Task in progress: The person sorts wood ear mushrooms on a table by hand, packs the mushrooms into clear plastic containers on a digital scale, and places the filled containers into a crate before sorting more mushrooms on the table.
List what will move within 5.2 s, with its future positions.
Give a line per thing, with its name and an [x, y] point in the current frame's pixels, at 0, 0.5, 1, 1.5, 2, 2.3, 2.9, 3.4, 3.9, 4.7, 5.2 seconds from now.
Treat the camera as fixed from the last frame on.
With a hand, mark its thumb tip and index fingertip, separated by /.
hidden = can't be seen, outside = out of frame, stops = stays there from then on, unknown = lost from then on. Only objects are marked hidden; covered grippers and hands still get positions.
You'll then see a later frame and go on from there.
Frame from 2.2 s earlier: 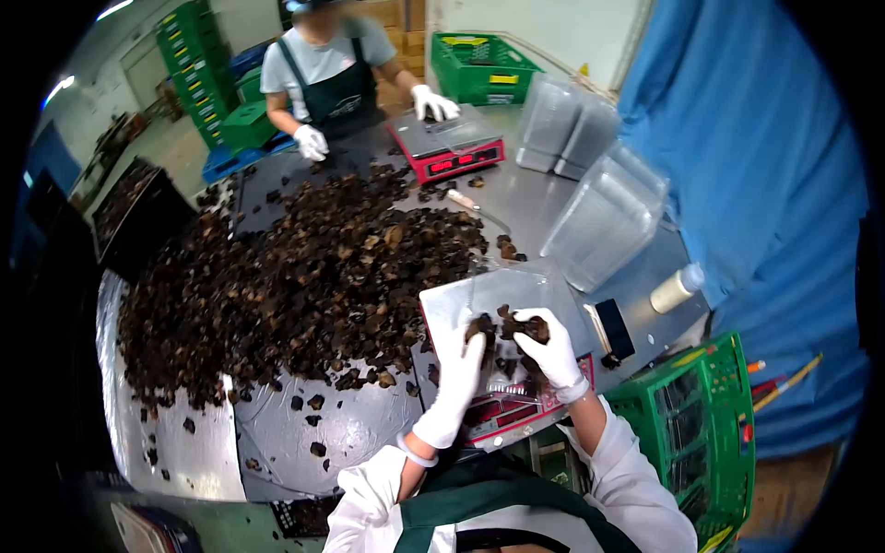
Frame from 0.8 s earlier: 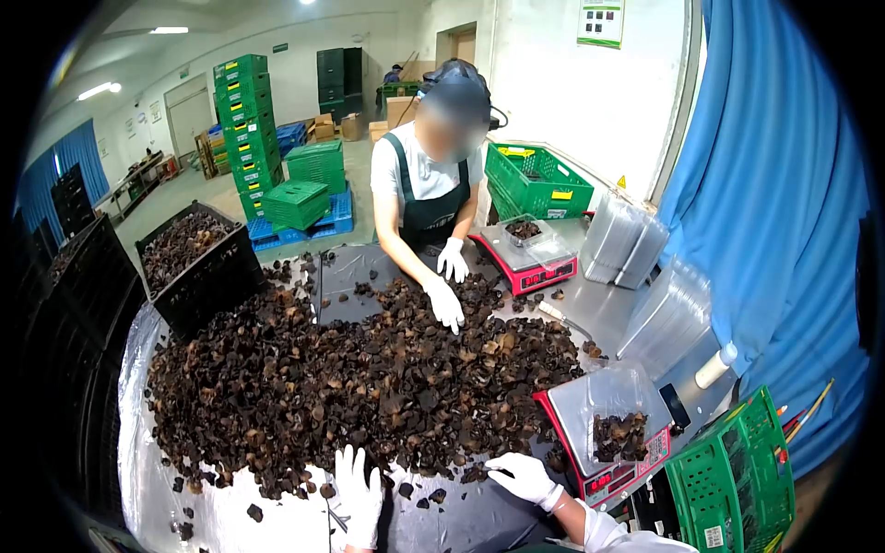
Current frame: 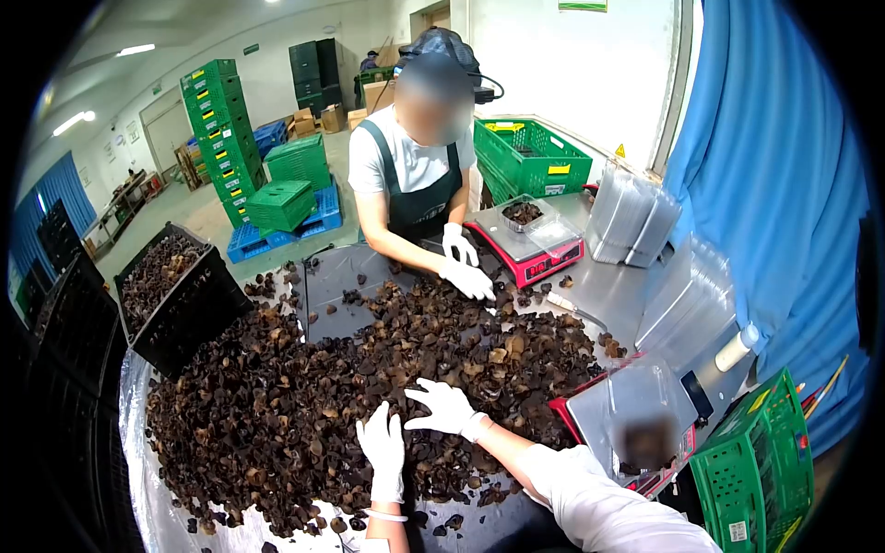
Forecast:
handful of dark wood ear mushrooms: hidden hidden hidden hidden hidden hidden hidden [530, 529] [526, 527] [656, 444] hidden
small clump of wood ear mushrooms: hidden hidden hidden outside outside outside outside [477, 548] [479, 545] outside outside
left hand: [395, 418]/[385, 404] [434, 458]/[411, 436] [468, 520]/[458, 502] outside outside outside/[484, 549] outside/[468, 543] outside/[460, 535] outside/[474, 538] outside outside
right hand: [407, 428]/[409, 391] [438, 470]/[429, 423] [490, 513]/[474, 486] outside/[530, 550] [565, 511]/[565, 487] [550, 536]/[542, 522] [524, 548]/[516, 535] [534, 508]/[509, 513] [535, 503]/[507, 506] [670, 428]/[654, 423] [714, 404]/[681, 403]

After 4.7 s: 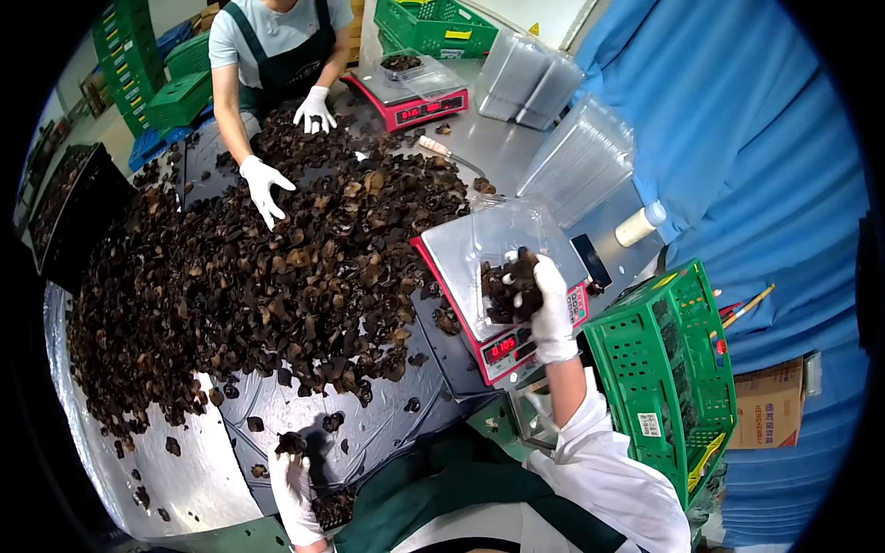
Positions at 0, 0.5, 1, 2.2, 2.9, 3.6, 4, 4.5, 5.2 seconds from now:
small clump of wood ear mushrooms: [290, 444] [298, 478] hidden hidden hidden hidden hidden hidden hidden
handful of dark wood ear mushrooms: hidden hidden hidden [427, 369] [421, 367] [419, 363] [405, 376] [418, 386] [444, 397]
small clump of wood ear mushrooms: hidden hidden hidden hidden hidden [352, 392] [343, 408] [343, 410] [388, 401]
left hand: [282, 456]/[281, 442] [290, 487]/[285, 474] [302, 526]/[298, 524] [351, 415]/[332, 396] [335, 403]/[330, 389] [349, 391]/[349, 388] [332, 397]/[338, 390] [334, 402]/[338, 394] [390, 407]/[388, 399]
right hand: [539, 265]/[519, 258] [601, 254]/[561, 249] [500, 299]/[494, 290] [424, 351]/[417, 358] [407, 370]/[396, 360] [411, 353]/[398, 343] [397, 382]/[391, 370] [409, 383]/[395, 370] [442, 382]/[423, 379]

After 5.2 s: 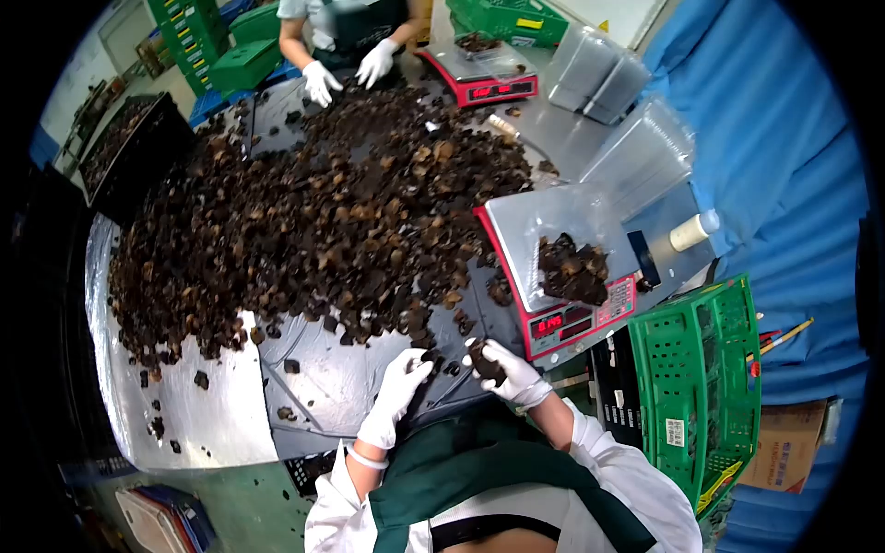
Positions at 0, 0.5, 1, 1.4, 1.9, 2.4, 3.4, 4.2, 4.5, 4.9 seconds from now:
clear plastic clamshell container: [574, 253] [574, 253] [574, 253] [574, 253] [574, 253] [575, 267] [557, 295] [769, 327] [735, 379] [745, 356]
handful of dark wood ear mushrooms: [485, 364] [574, 256] hidden hidden hidden hidden hidden hidden hidden hidden
small clump of wood ear mushrooms: [430, 359] [367, 387] hidden hidden hidden hidden hidden hidden hidden hidden
left hand: [430, 366]/[430, 358] [364, 385]/[362, 379] [348, 419]/[323, 410] [472, 330]/[465, 317] [475, 296]/[473, 275] [526, 284]/[527, 280] [500, 255]/[506, 244] [534, 281]/[530, 261] [521, 277]/[519, 259] [541, 275]/[536, 265]
right hand: [485, 348]/[468, 343] [575, 267]/[575, 241] [638, 245]/[636, 232] [649, 275]/[649, 264] [633, 260]/[636, 240] [626, 279]/[627, 268] [602, 282]/[603, 246] [768, 346]/[791, 338] [750, 374]/[756, 379] [762, 357]/[764, 355]

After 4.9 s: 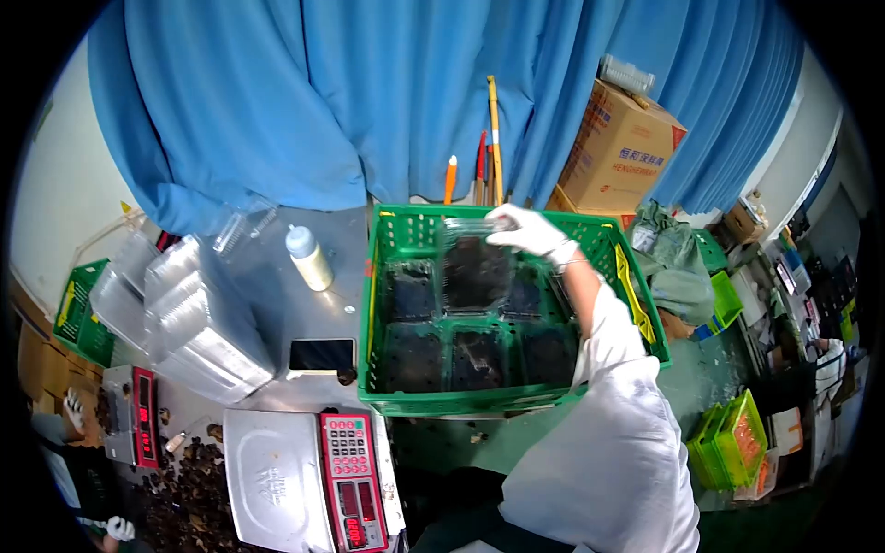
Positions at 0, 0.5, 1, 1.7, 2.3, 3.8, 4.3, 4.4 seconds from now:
clear plastic clamshell container: [477, 265] [572, 304] hidden hidden hidden hidden hidden hidden
clear plastic clamshell container: hidden hidden hidden [193, 325] [276, 488] stops
left hand: outside/[292, 547] [292, 544]/[290, 537] outside outside outside outside outside outside
right hand: [489, 241]/[491, 225] [578, 276]/[579, 265] [301, 270]/[297, 261] [192, 326]/[202, 315] [324, 508]/[321, 502] outside outside outside

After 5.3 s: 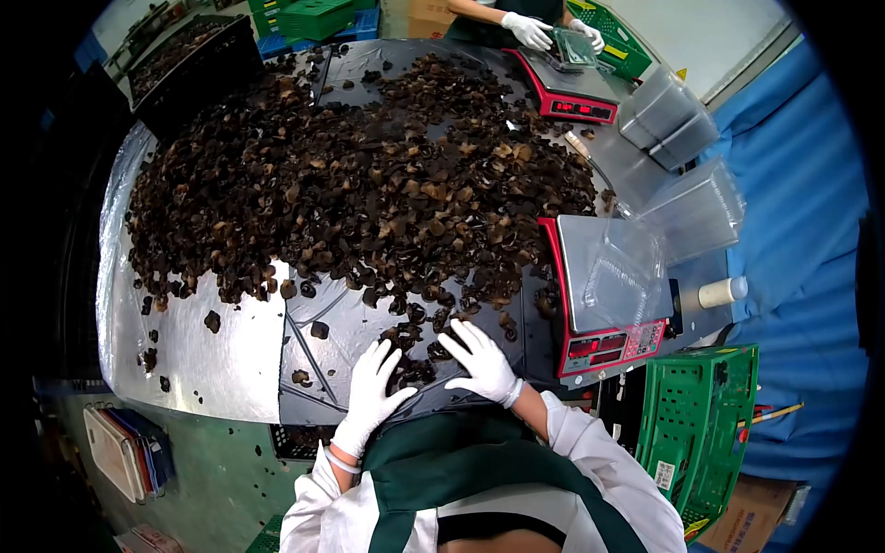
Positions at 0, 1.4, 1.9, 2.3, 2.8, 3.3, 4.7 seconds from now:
handful of dark wood ear mushrooms: hidden [411, 315] [599, 276] [620, 289] hidden hidden hidden
handful of dark wood ear mushrooms: hidden [464, 321] [636, 285] [660, 277] hidden hidden hidden
left hand: [412, 391]/[397, 351] [385, 298]/[412, 292] [583, 253]/[599, 259] [608, 263]/[603, 254] [419, 353]/[420, 346] [467, 384]/[477, 361] [327, 343]/[321, 340]
right hand: [445, 388]/[441, 336] [469, 295]/[449, 297] [654, 266]/[632, 255] [652, 285]/[653, 269] [674, 290]/[668, 287] [496, 291]/[504, 255] [493, 289]/[487, 280]

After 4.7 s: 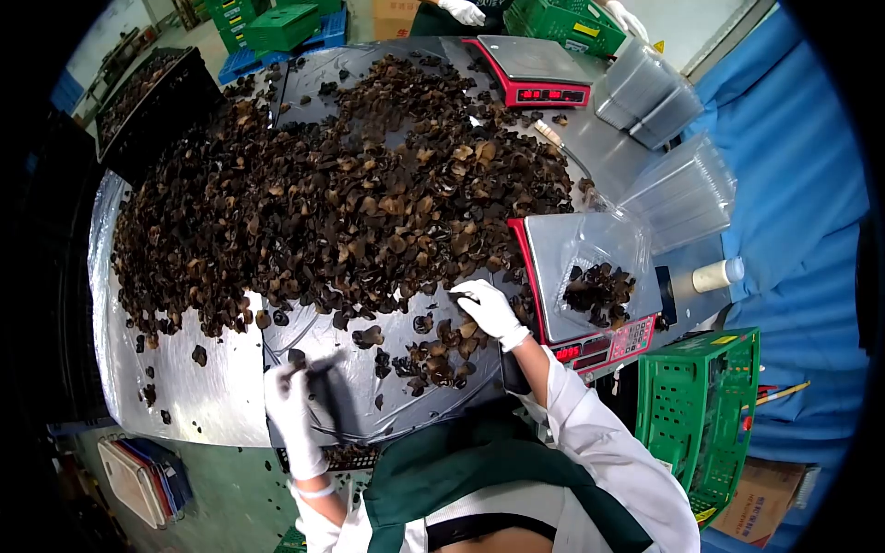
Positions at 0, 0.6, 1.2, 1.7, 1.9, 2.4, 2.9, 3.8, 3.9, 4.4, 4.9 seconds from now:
handful of dark wood ear mushrooms: hidden hidden [452, 341] [489, 329] [549, 316] [640, 277] [645, 272] hidden hidden hidden hidden
small clump of wood ear mushrooms: hidden hidden hidden [434, 344] [485, 323] [617, 283] [598, 276] hidden hidden hidden hidden
left hand: [300, 372]/[294, 370] [374, 389]/[351, 363] [404, 377]/[407, 359] [406, 333]/[433, 325] [450, 309]/[485, 301] [615, 302]/[616, 288] [596, 285]/[591, 279] [350, 428]/[324, 414] [400, 376]/[377, 355] [592, 309]/[593, 273] [380, 348]/[372, 334]
right hand: [461, 302]/[455, 293] [432, 377]/[429, 326] [444, 344]/[441, 329] [512, 299]/[479, 295] [573, 284]/[544, 277] [663, 256]/[643, 247] [655, 259]/[640, 248] [672, 270]/[665, 254] [669, 265]/[660, 250] [673, 267]/[664, 249] [672, 276]/[662, 261]

